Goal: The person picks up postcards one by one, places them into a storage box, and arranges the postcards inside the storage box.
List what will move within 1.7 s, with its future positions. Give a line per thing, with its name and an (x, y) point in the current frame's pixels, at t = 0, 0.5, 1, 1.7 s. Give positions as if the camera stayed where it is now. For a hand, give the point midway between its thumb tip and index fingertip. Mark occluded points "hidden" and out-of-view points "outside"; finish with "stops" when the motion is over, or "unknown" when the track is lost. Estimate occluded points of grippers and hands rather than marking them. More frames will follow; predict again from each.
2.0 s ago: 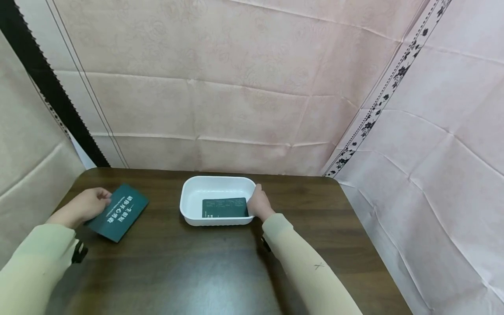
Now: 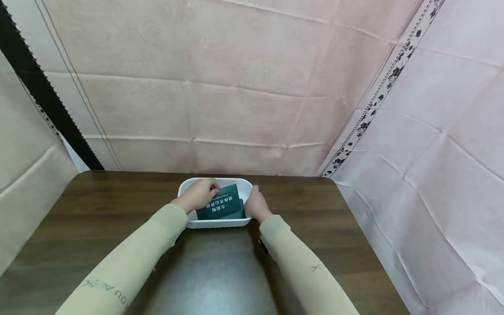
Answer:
left hand: (217, 191) (211, 204) (209, 206) unknown

